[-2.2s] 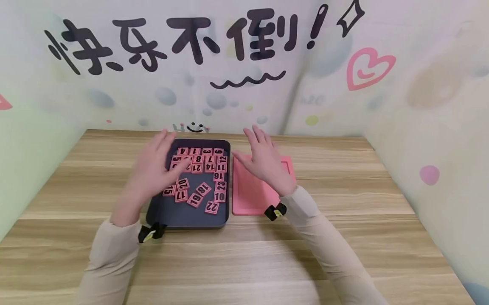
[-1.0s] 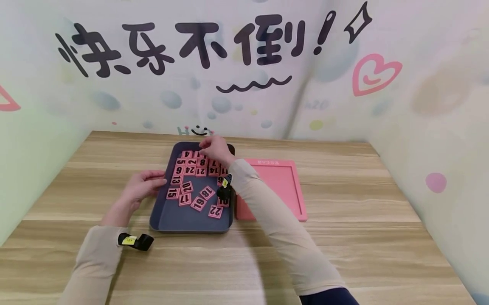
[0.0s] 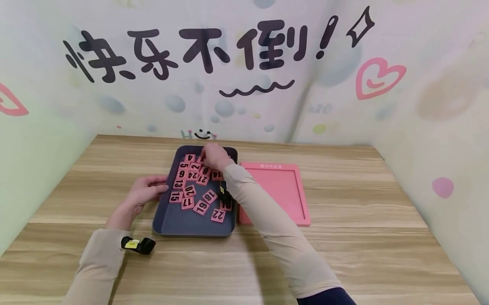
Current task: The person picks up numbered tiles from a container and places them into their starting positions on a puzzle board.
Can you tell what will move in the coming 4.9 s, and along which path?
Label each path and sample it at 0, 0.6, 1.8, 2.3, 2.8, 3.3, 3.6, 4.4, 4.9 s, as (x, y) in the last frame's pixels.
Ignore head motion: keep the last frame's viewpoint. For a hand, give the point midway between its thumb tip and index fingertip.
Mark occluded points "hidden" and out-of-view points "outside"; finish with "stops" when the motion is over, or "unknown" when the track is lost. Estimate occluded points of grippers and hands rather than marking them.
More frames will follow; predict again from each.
pink number 1 tile: (200, 159) (201, 161) (233, 155) (250, 162) (257, 173) (257, 179) (255, 180) (252, 178) (250, 172)
right hand: (201, 160) (204, 162) (231, 159) (250, 164) (256, 176) (254, 180) (253, 180) (257, 182) (256, 178)

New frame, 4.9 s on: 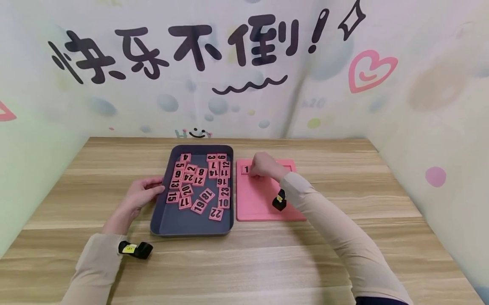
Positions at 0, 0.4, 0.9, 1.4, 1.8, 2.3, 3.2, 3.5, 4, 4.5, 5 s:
pink number 2 tile: (191, 169) (191, 169) (191, 169) (191, 169) (191, 169) (188, 168) (190, 167) (195, 162) (219, 162) (245, 170) (257, 178)
right hand: (252, 175) (250, 174) (229, 157) (198, 156) (189, 161) (189, 168) (190, 168) (194, 162) (217, 163) (243, 172) (257, 179)

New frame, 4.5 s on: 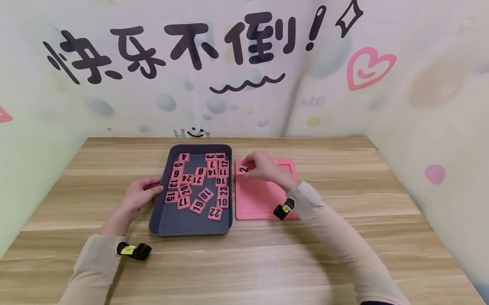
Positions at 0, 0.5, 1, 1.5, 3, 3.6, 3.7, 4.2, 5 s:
pink number 2 tile: (243, 169) (256, 177) (259, 177) (258, 174) (255, 169) stops
right hand: (242, 171) (255, 178) (258, 179) (259, 180) (256, 170) (255, 167) (253, 163) (227, 152) (207, 153)

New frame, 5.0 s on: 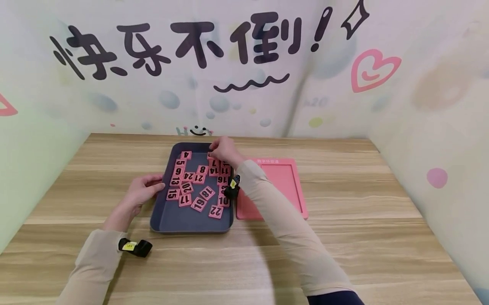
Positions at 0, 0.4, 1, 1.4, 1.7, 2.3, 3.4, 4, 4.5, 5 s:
pink number 3 tile: (211, 155) (209, 157) (209, 158) (209, 158) (209, 158) (211, 156) (255, 171) (268, 182) (267, 180) (268, 177)
right hand: (209, 152) (208, 153) (209, 155) (210, 159) (211, 161) (212, 159) (254, 173) (268, 181) stops

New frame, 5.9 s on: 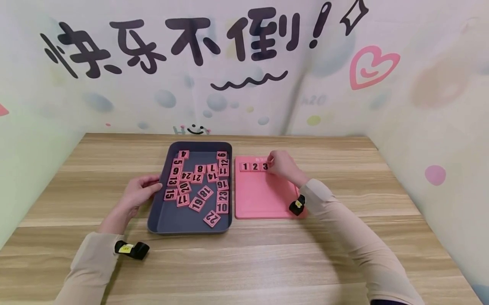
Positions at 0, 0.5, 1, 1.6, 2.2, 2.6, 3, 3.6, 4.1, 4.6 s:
pink number 4 tile: (183, 154) (183, 154) (183, 154) (183, 154) (182, 155) (182, 155) (184, 156) (200, 149) (232, 156) (259, 167)
right hand: (267, 166) (241, 149) (203, 150) (182, 152) (184, 154) (187, 158) (189, 157) (202, 149) (230, 157) (258, 169)

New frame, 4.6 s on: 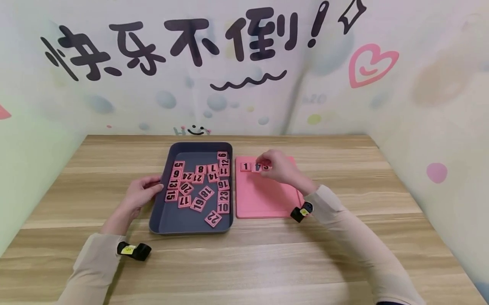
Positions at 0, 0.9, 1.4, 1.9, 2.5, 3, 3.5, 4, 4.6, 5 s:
pink number 4 tile: (259, 167) (275, 181) (277, 180) (278, 182) (278, 176) (276, 168) stops
right hand: (258, 168) (274, 182) (276, 183) (278, 182) (278, 177) (276, 170) (275, 167) (259, 149) (215, 149) (194, 153)

